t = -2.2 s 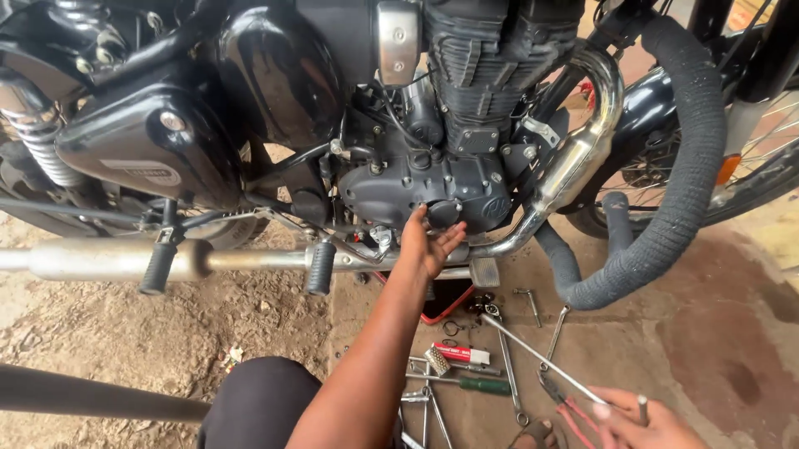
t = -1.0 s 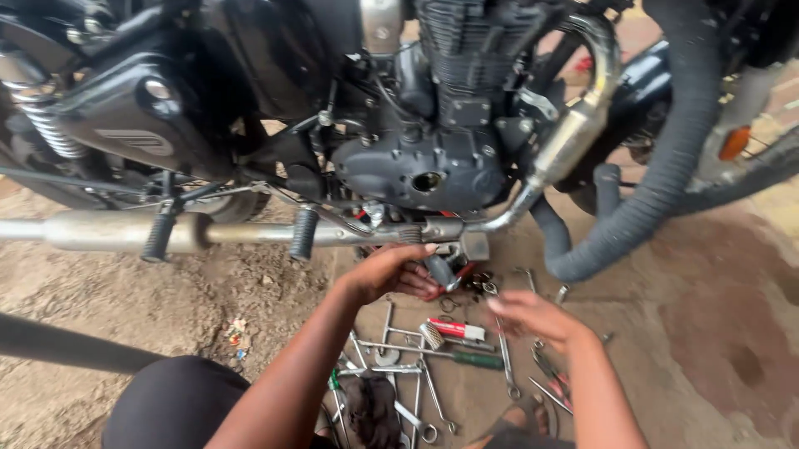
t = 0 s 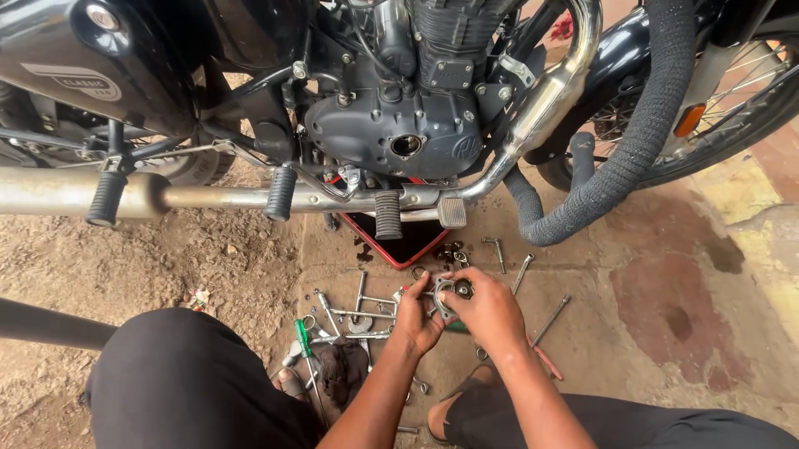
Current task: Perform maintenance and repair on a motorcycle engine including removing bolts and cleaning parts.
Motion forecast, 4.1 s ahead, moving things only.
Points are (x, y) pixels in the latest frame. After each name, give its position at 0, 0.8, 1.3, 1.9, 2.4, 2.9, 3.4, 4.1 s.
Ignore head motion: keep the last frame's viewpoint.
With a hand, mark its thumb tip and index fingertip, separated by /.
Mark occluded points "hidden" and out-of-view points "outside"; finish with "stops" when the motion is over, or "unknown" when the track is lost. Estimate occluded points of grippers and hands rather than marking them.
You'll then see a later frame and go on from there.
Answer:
dark oil filter cover: (449, 297) (467, 321) (455, 322) (443, 323) (466, 309) (445, 289) stops
left hand: (424, 273)/(447, 275) (366, 341)/(364, 349) (361, 340)/(345, 341) (365, 346)/(351, 351) (370, 306)/(355, 311) (438, 280)/(431, 277) (434, 275)/(432, 273) (352, 335)/(353, 329)
right hand: (441, 295)/(454, 277) (456, 318)/(471, 309) (445, 320)/(458, 311) (436, 321)/(449, 312) (457, 305)/(474, 296) (443, 285)/(449, 278) (460, 294)/(469, 296) (440, 313)/(443, 320)

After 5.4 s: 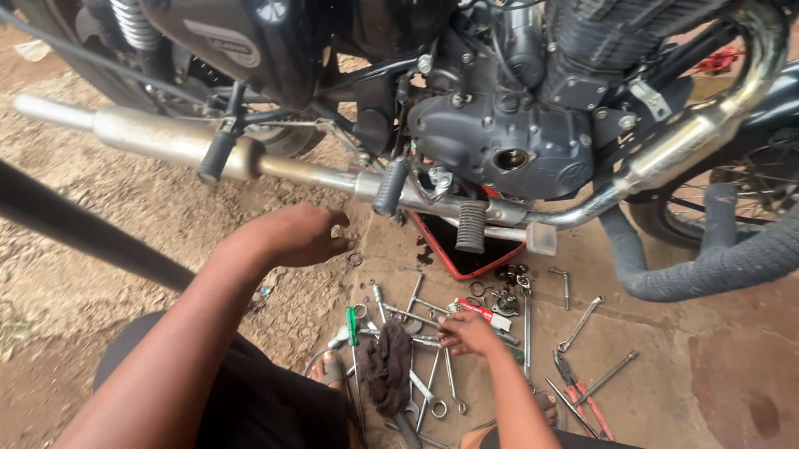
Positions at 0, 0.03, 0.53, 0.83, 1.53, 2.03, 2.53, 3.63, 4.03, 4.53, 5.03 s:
left hand: (350, 246)/(346, 225) (352, 246)/(348, 225) (334, 222)/(321, 214) (314, 242)/(311, 231) (310, 266)/(302, 254) (332, 234)/(326, 229) (337, 224)/(332, 219) (340, 215)/(338, 209) (339, 214)/(336, 210) (343, 214)/(338, 209) (344, 210)/(339, 202)
right hand: (441, 320)/(441, 327) (442, 318)/(443, 326) (385, 294)/(391, 298) (359, 259)/(365, 258) (354, 247)/(360, 246) (452, 270)/(451, 275) (502, 171)/(512, 171) (424, 313)/(428, 311) (497, 307)/(498, 308) (516, 313)/(515, 319) (465, 258)/(469, 262)

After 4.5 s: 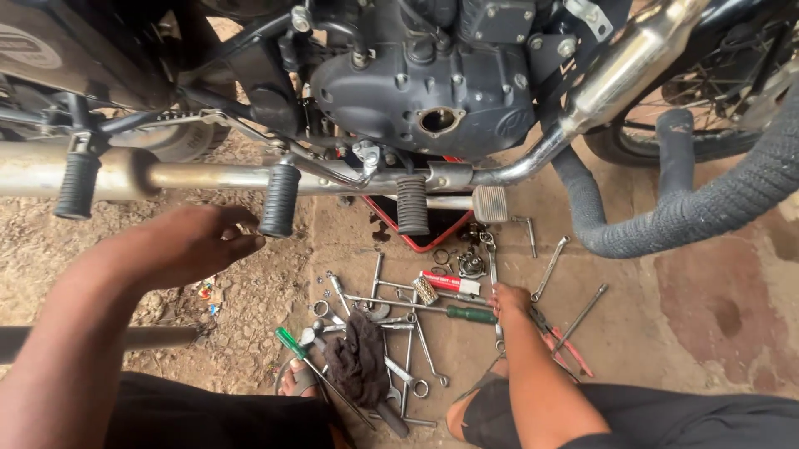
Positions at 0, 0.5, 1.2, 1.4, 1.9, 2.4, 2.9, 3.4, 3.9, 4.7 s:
used cylindrical oil filter: hidden hidden (437, 137) (439, 141) (453, 196) (440, 236) hidden hidden hidden hidden
left hand: (261, 241)/(259, 232) (260, 238)/(256, 225) (244, 247)/(243, 230) (246, 246)/(243, 234) (248, 242)/(249, 228) (266, 242)/(265, 230) (262, 248)/(259, 235) (268, 239)/(267, 221) (259, 242)/(256, 224) (265, 241)/(262, 227)
right hand: (495, 283)/(495, 289) (425, 252)/(431, 254) (421, 141)/(431, 120) (433, 159)/(444, 151) (477, 222)/(477, 222) (442, 243)/(449, 238) (449, 244)/(459, 246) (431, 204)/(436, 199) (422, 164)/(429, 162) (410, 158)/(422, 167)

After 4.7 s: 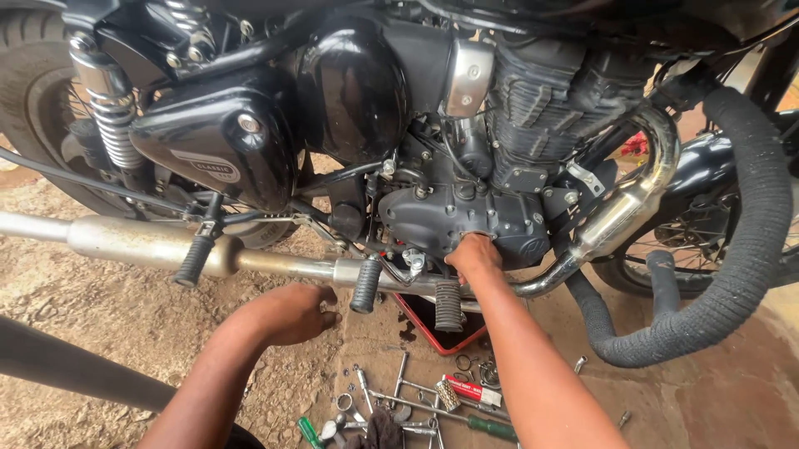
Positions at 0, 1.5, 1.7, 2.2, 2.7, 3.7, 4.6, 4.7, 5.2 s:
dark cleaning rag: (378, 432) (378, 432) (378, 432) (378, 432) (378, 432) (393, 435) (387, 397) (383, 395) (413, 389)
left hand: (339, 318)/(333, 306) (337, 324)/(331, 310) (338, 326)/(331, 313) (344, 323)/(340, 311) (345, 323)/(344, 316) (372, 377)/(355, 372) (369, 342)/(377, 347) (365, 339)/(372, 346) (375, 353)/(412, 348)
right hand: (451, 260)/(460, 268) (441, 245)/(448, 249) (453, 228)/(455, 235) (439, 241)/(443, 245) (433, 248)/(442, 253) (414, 386)/(399, 385) (387, 392)/(378, 363) (386, 389)/(379, 365) (422, 356)/(418, 339)

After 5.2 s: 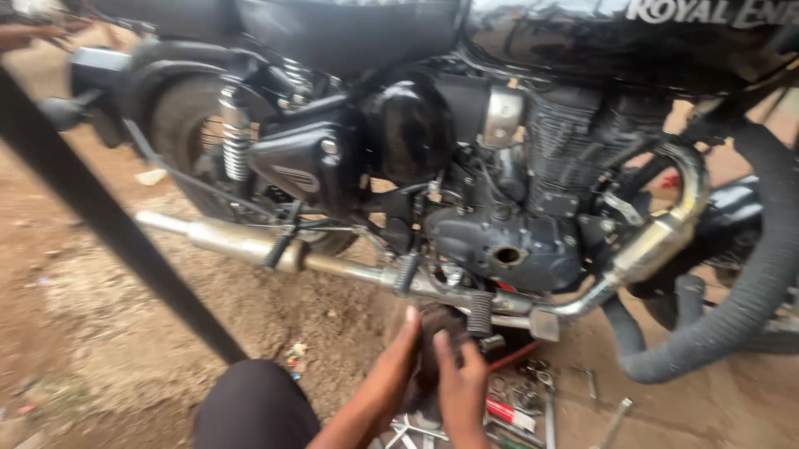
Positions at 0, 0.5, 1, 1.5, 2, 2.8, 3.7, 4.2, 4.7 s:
dark cleaning rag: (436, 349) (480, 241) (483, 255) (511, 256) (488, 252) (557, 221) (473, 199) (557, 229) (389, 283)
left hand: (410, 319)/(441, 327) (436, 350)/(432, 337) (449, 377)/(444, 360) (435, 373)/(432, 361) (421, 373)/(418, 364) (435, 371)/(432, 356) unknown
right hand: (447, 335)/(447, 325) (480, 271)/(506, 265) (507, 271)/(505, 267) (507, 272)/(502, 274) (500, 270)/(499, 272) (526, 239)/(541, 237) (466, 233)/(488, 210) (554, 255)/(571, 264) (413, 363)/(408, 323)

